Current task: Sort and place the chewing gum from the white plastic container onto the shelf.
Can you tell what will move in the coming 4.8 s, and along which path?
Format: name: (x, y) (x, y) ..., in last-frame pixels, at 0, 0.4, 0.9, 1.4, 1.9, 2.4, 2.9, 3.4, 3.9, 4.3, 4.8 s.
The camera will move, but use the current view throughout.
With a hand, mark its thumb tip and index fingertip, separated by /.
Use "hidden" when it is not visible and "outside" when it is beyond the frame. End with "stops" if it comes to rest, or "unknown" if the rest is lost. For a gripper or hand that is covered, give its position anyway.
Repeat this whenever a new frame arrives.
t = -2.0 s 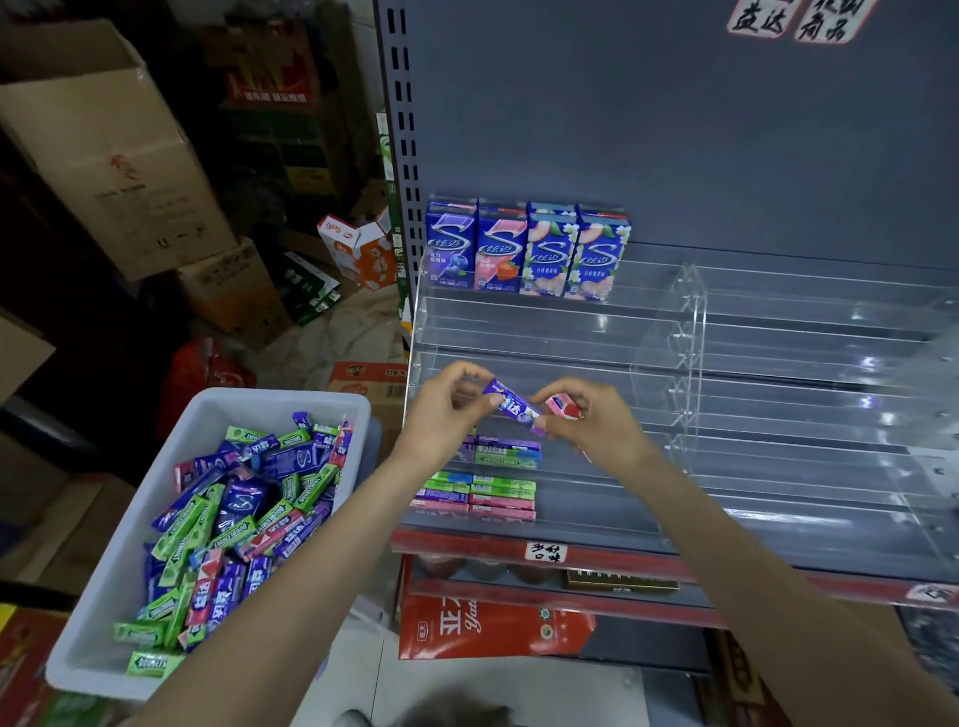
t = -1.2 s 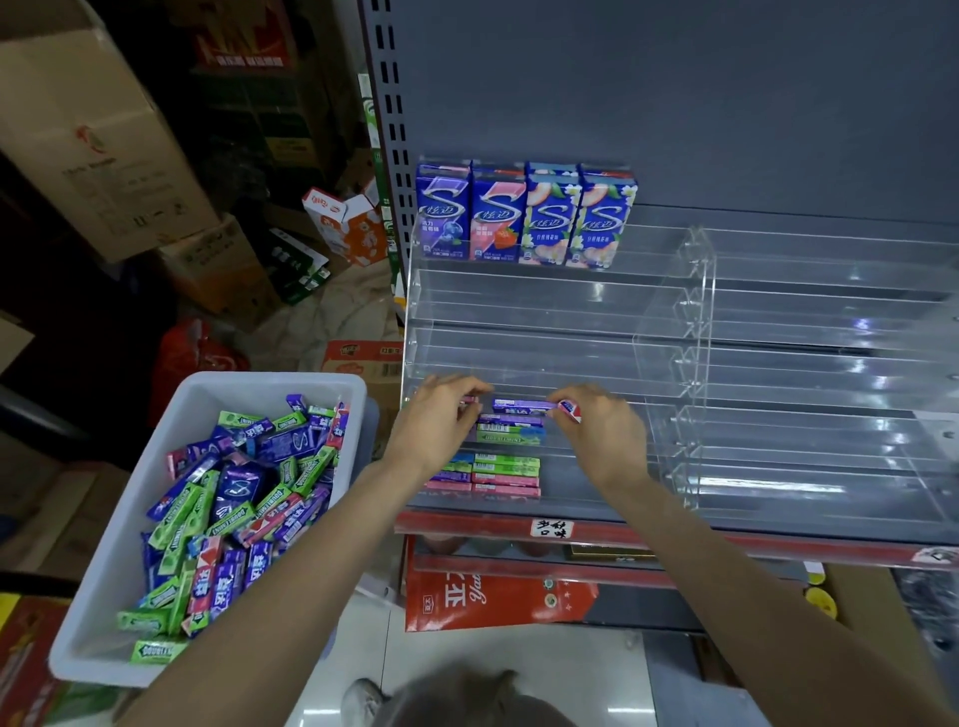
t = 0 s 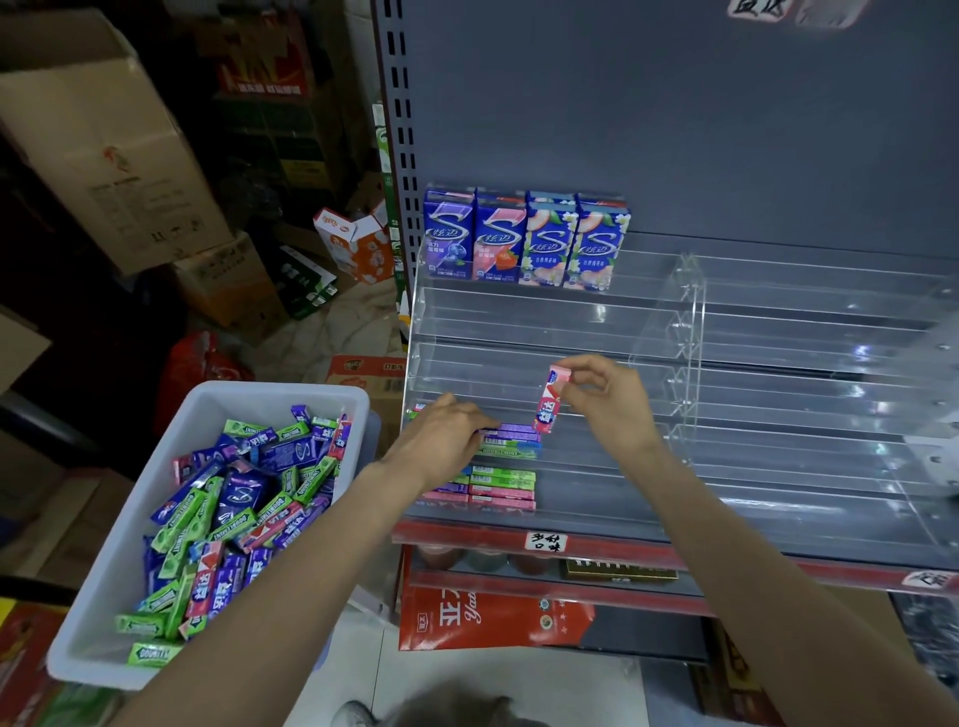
pink gum stick pack: (551, 399) (533, 411) (526, 417) (506, 416) stops
blue Stride gum box: hidden hidden hidden hidden hidden (261, 451) (266, 453) (283, 414) (343, 416) (337, 423) (329, 433)
left hand: (482, 425)/(503, 407) (478, 425)/(500, 410) (478, 425)/(501, 407) (483, 433)/(491, 406) (394, 437)/(400, 410) (207, 461)/(216, 440) (218, 475)/(228, 437) (243, 448)/(251, 434) (317, 451)/(312, 440) (329, 451)/(314, 455) (300, 424)/(300, 420)
right hand: (553, 387)/(552, 369) (550, 411)/(550, 407) (556, 425)/(563, 428) (521, 444)/(529, 409) (448, 428)/(448, 401) (274, 453)/(283, 428) (295, 464)/(284, 426) (298, 418)/(308, 404) (351, 417)/(367, 407) (345, 425)/(359, 413) (337, 429)/(351, 420)

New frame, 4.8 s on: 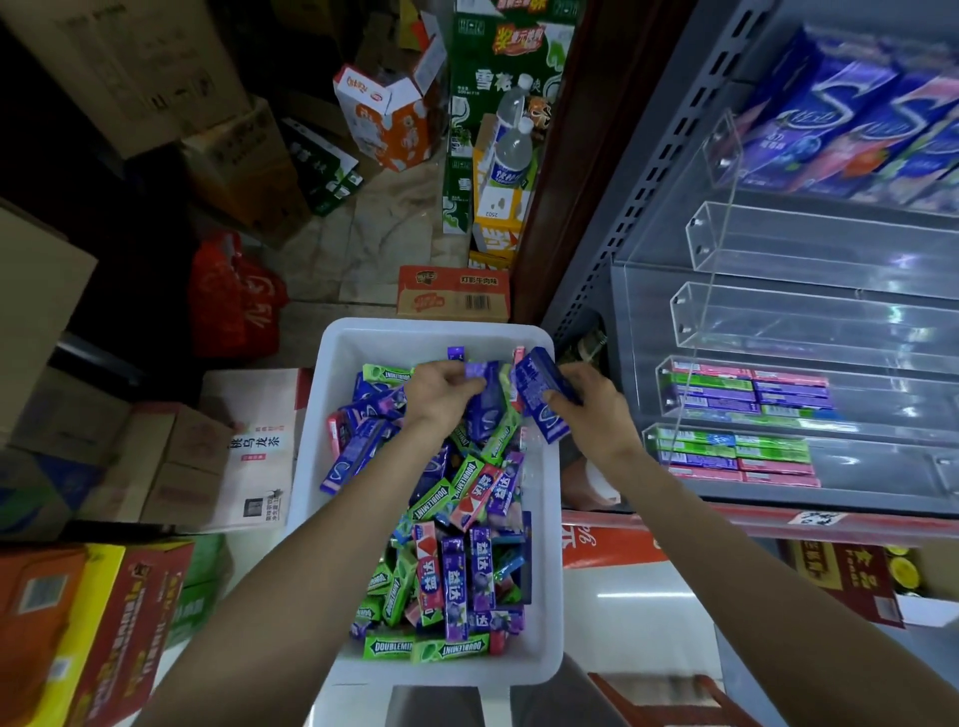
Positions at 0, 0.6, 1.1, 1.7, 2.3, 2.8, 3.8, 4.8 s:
blue Stride gum box: (545, 394) (763, 247) outside outside outside stops
blue Stride gum box: (482, 399) (594, 248) (931, 182) outside outside outside outside outside
left hand: (481, 376)/(472, 369) (614, 193)/(602, 184) outside outside outside outside outside (416, 384)/(433, 352)
right hand: (548, 387)/(553, 373) (765, 271)/(804, 189) outside outside outside outside outside (486, 378)/(481, 345)

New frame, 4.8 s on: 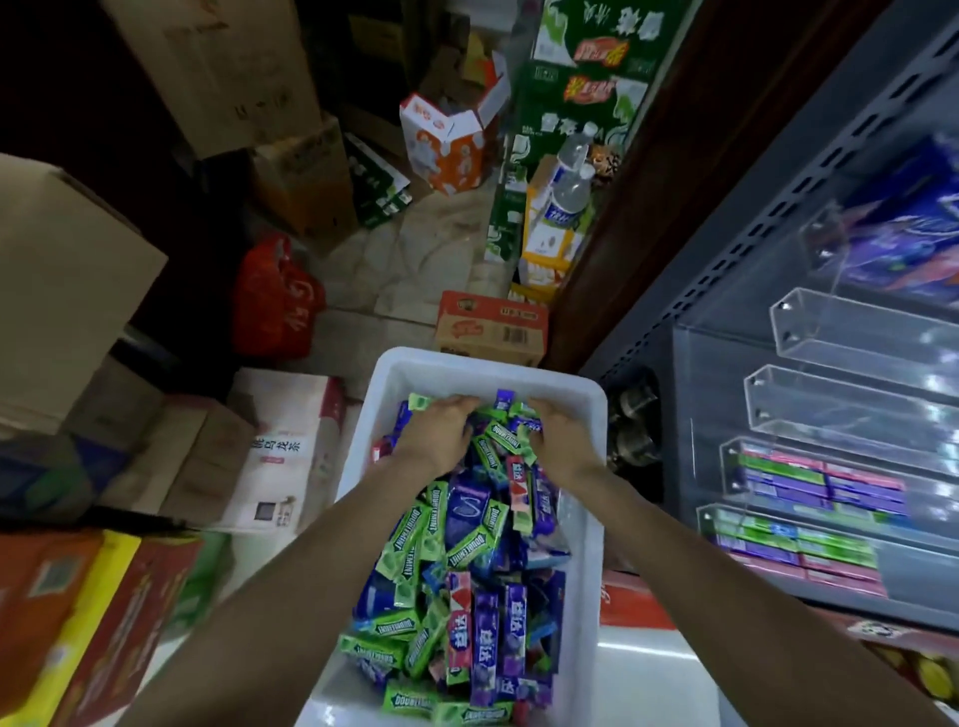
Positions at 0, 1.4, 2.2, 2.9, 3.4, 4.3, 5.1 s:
green Doublemint gum pack: hidden (606, 393) outside outside (931, 427) outside outside
green Doublemint gum pack: hidden (528, 380) outside outside (850, 397) (890, 477) (948, 512)
left hand: (463, 423)/(483, 391) (534, 379)/(538, 383) outside outside (880, 407)/(887, 373) (921, 489)/(932, 476) outside
right hand: (534, 426)/(531, 390) (634, 375)/(616, 350) outside outside (943, 431)/(914, 396) outside/(948, 521) outside

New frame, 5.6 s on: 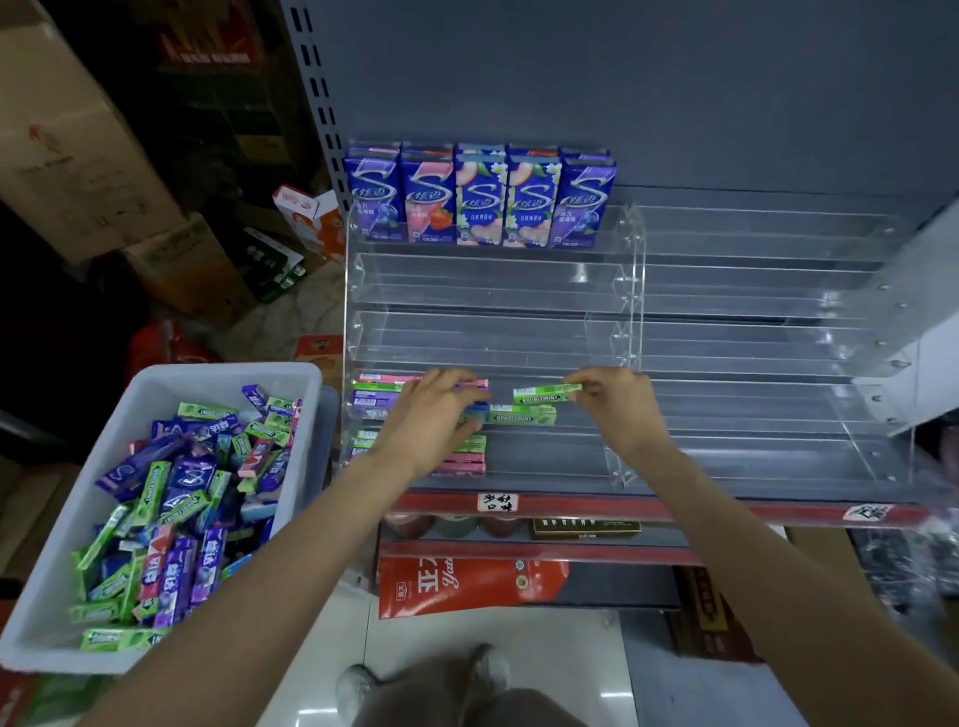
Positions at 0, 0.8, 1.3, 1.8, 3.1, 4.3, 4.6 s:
green Doublemint gum pack: (547, 393) (522, 406) stops
strawberry Stride gum box: hidden hidden hidden (132, 448) (193, 264) (478, 130) (411, 198)
grape Stride gum box: hidden hidden hidden (180, 480) (299, 263) (610, 166) (538, 193)
left hand: (480, 417)/(491, 382) (480, 413)/(497, 379) (284, 394)/(292, 376) (120, 458)/(140, 436) (217, 280)/(225, 252) (463, 119)/(450, 99) (394, 164)/(401, 139)
right hand: (573, 393)/(564, 381) (528, 416)/(522, 387) (375, 381)/(364, 369) (193, 448)/(214, 416) (328, 251)/(322, 222) (617, 138)/(628, 131) (535, 151)/(546, 146)

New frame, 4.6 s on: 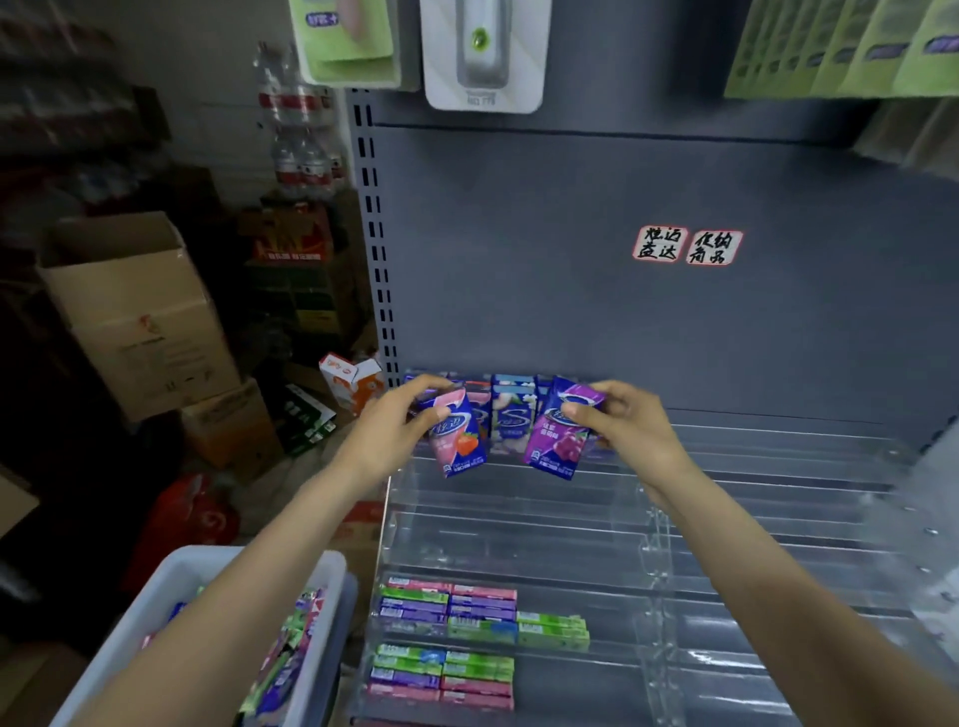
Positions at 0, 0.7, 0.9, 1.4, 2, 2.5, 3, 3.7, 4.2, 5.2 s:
strawberry Stride gum box: (456, 432) (423, 446) (420, 454) (409, 450) (418, 433) stops
grape Stride gum box: (563, 429) (486, 439) (483, 442) (443, 451) (423, 466) stops
strawberry Stride gum box: hidden hidden hidden hidden hidden hidden hidden hidden (237, 618) (278, 533)
left hand: (444, 404)/(450, 382) (422, 424)/(436, 396) (417, 431)/(428, 405) (389, 445)/(390, 414) (387, 451)/(396, 413) (372, 467)/(377, 445) (174, 595)/(184, 590) (160, 663)/(185, 638) (171, 625)/(174, 592) (171, 529)/(189, 505)
right hand: (560, 402)/(569, 395) (482, 415)/(495, 407) (482, 417)/(494, 407) (441, 443)/(449, 421) (424, 456)/(437, 441) (420, 463)/(435, 427) (262, 585)/(256, 581) (187, 657)/(193, 667) (252, 605)/(253, 602) (289, 528)/(287, 506)

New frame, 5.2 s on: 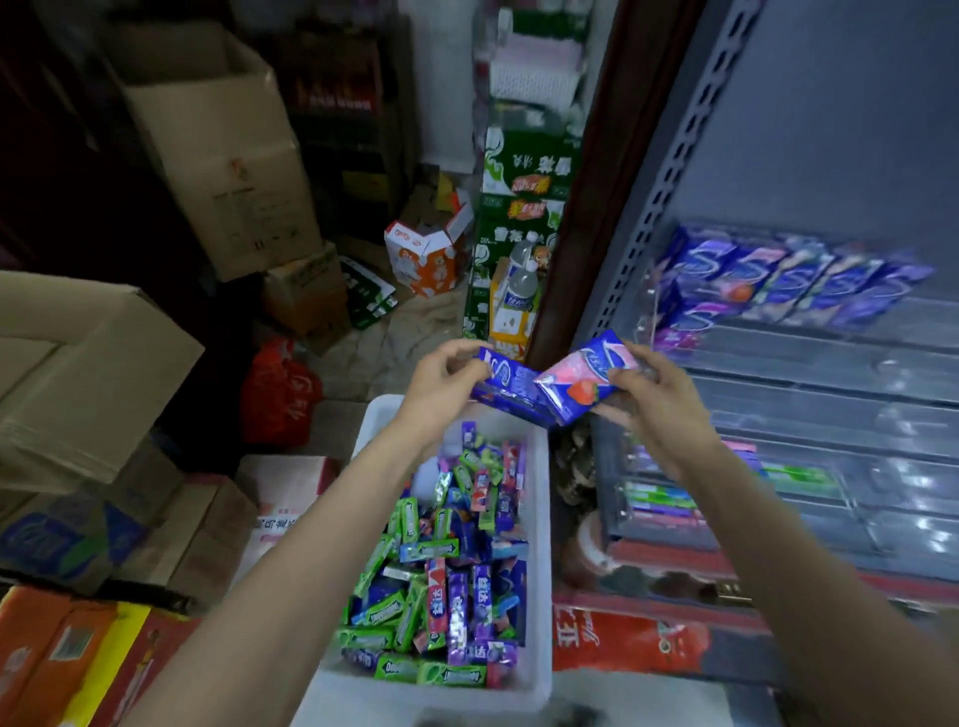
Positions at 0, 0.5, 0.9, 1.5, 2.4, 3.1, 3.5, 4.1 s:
strawberry Stride gum box: (586, 376) (837, 322) (748, 318) (742, 327) (742, 327) (742, 327) (742, 327) hidden
dark blue Stride gum box: (514, 387) (697, 338) (701, 328) (731, 323) (752, 299) (752, 299) (752, 299) hidden
left hand: (476, 367)/(483, 346) (677, 317)/(668, 301) (687, 305)/(676, 290) (720, 292)/(704, 278) (708, 326)/(722, 277) (575, 388)/(575, 371) (408, 489)/(409, 477) (422, 463)/(396, 439)
right hand: (601, 372)/(597, 351) (848, 321)/(869, 293) (766, 316)/(758, 286) (780, 309)/(781, 268) (770, 328)/(770, 292) (664, 384)/(651, 365) (492, 480)/(489, 461) (467, 493)/(482, 441)

